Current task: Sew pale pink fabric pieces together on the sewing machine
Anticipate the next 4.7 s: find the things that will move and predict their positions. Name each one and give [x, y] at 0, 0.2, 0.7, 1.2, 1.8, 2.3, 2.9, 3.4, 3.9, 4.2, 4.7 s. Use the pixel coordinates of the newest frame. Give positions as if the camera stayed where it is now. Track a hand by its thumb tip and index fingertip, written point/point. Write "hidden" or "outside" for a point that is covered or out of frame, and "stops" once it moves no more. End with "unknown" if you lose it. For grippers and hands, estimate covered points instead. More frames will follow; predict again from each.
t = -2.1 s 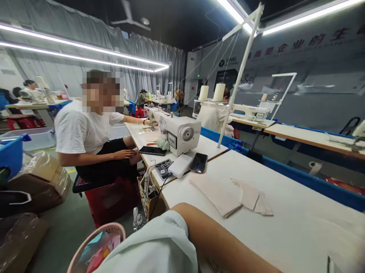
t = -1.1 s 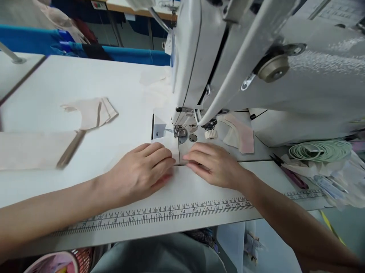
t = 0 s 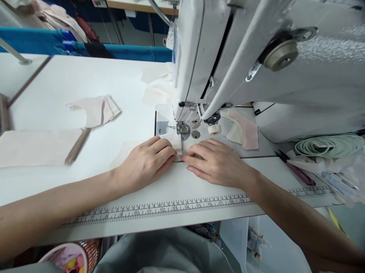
left hand: [175, 156]/[173, 158] [173, 154]/[174, 155] [174, 160]/[178, 158] [174, 161]/[179, 158] [174, 162]/[175, 161] [173, 162]/[174, 163] [174, 162]/[175, 162] [174, 161]/[172, 162] [174, 161]/[171, 163] [174, 163]/[175, 162] [176, 170]/[178, 164]

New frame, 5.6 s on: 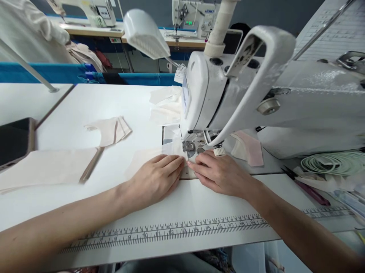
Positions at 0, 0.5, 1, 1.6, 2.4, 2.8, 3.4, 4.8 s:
pale pink layered fabric panel: [171, 149] [172, 142] [173, 140] [174, 139] [175, 139] [175, 139] [173, 139] [171, 139]
left hand: [181, 175]/[186, 165] [180, 164]/[184, 157] [181, 160]/[183, 156] [180, 156]/[182, 156] [180, 159]/[183, 157] [180, 159]/[184, 156] [179, 159]/[182, 157] [180, 163]/[185, 156]
right hand: [196, 170]/[188, 164] [197, 161]/[186, 156] [201, 166]/[191, 162] [199, 170]/[189, 163] [191, 173]/[188, 164] [192, 172]/[187, 163] [195, 171]/[189, 162] [194, 164]/[187, 153]

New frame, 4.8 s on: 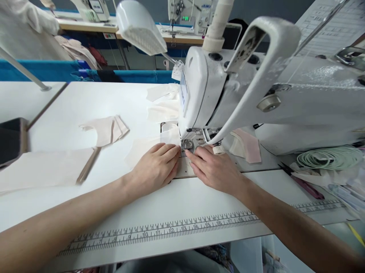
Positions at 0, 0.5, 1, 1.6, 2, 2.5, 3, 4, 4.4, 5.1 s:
pale pink stitched fabric panel: [163, 112] [163, 112] [161, 115] [173, 99] [165, 100] stops
small curved pale pink fabric piece: [103, 130] [103, 130] [103, 130] [103, 130] [103, 130] [105, 132] [102, 133] [177, 186] [174, 170] [173, 173]
long pale pink fabric piece: [48, 168] [48, 168] [48, 168] [48, 168] [48, 168] [48, 168] [48, 168] [48, 168] [48, 168] [59, 173]
left hand: [178, 162]/[183, 154] [179, 160]/[182, 151] [165, 142]/[171, 133] [178, 103]/[176, 96] [114, 117]/[114, 118] [99, 137]/[101, 140] [102, 136]/[100, 139] [168, 201]/[176, 175] [163, 175]/[167, 156] [60, 180]/[66, 178]
right hand: [192, 162]/[186, 152] [203, 143]/[207, 150] [209, 150]/[206, 152] [206, 154]/[200, 149] [205, 159]/[199, 154] [204, 161]/[196, 156] [205, 161]/[196, 157] [190, 196]/[183, 178] [186, 181]/[181, 165] [193, 182]/[181, 178]

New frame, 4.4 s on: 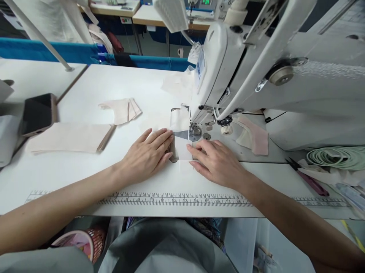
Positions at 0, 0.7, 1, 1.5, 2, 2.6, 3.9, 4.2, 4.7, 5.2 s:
small curved pale pink fabric piece: [181, 152] [181, 152] [181, 153] [181, 153] [175, 156] [187, 161] stops
long pale pink fabric piece: [71, 138] [82, 140] [85, 140] [115, 174] [117, 182] [132, 190] [172, 150] stops
left hand: [171, 153]/[176, 138] [86, 145]/[89, 146] [84, 141]/[86, 145] [140, 210]/[146, 183] [148, 221]/[149, 186] [139, 221]/[149, 218] [182, 137]/[181, 140] stops
right hand: [192, 161]/[188, 148] [199, 162]/[188, 158] [198, 161]/[188, 157] [198, 163]/[186, 158] [196, 168]/[175, 165] [194, 199]/[183, 200] [188, 166]/[178, 163] [189, 167]/[178, 162] [198, 152]/[191, 145] [193, 151]/[190, 141]

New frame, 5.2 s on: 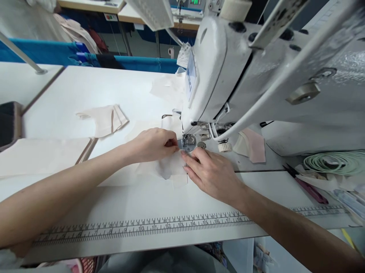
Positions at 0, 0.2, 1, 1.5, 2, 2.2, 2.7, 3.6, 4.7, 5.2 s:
long pale pink fabric piece: [163, 165] [162, 165] [168, 164] [169, 163] [166, 163] [165, 164] [166, 158] [156, 161] stops
darker pink curved fabric piece: [255, 145] [255, 145] [255, 145] [255, 145] [255, 145] [255, 145] [257, 139] [258, 143] outside [237, 211]
left hand: [176, 148]/[174, 150] [166, 150]/[166, 145] [157, 165]/[159, 159] [157, 166]/[160, 161] [157, 168]/[164, 160] [155, 168]/[167, 161] [174, 190]/[207, 189] [250, 157]/[256, 149] [262, 155]/[265, 145] [262, 156]/[263, 147]
right hand: [186, 165]/[183, 153] [187, 165]/[183, 154] [190, 164]/[182, 153] [191, 163]/[182, 153] [189, 164]/[181, 153] [195, 162]/[188, 154] [262, 155]/[261, 154] [271, 154]/[263, 158] outside [245, 209]/[241, 204]

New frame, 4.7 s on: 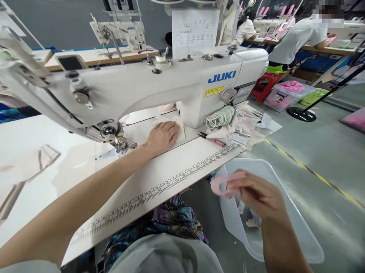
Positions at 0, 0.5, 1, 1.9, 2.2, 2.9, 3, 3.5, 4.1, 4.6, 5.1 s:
darker pink curved fabric piece: [224, 182] [202, 186] hidden hidden hidden hidden hidden hidden hidden hidden hidden
sheer cream fabric piece: [178, 129] [178, 129] [179, 128] [171, 136] [157, 173] [139, 187] [136, 187] [134, 188] [135, 189] [132, 195] [133, 192]
left hand: [176, 134]/[179, 127] [176, 135]/[179, 129] [177, 135]/[179, 130] [169, 124]/[169, 129] [155, 154]/[153, 160] [146, 229]/[147, 203] [146, 230]/[147, 203] [147, 231]/[146, 204] [150, 234]/[149, 206] [145, 248]/[145, 222] [143, 234]/[141, 209]
right hand: [236, 185]/[229, 187] [204, 181]/[203, 179] [207, 172]/[205, 172] [218, 174]/[208, 170] [169, 170]/[159, 162] [151, 180]/[139, 173] [150, 184]/[136, 176] [149, 183]/[138, 177] [154, 180]/[138, 174] [153, 183]/[133, 180] [154, 182]/[136, 177]

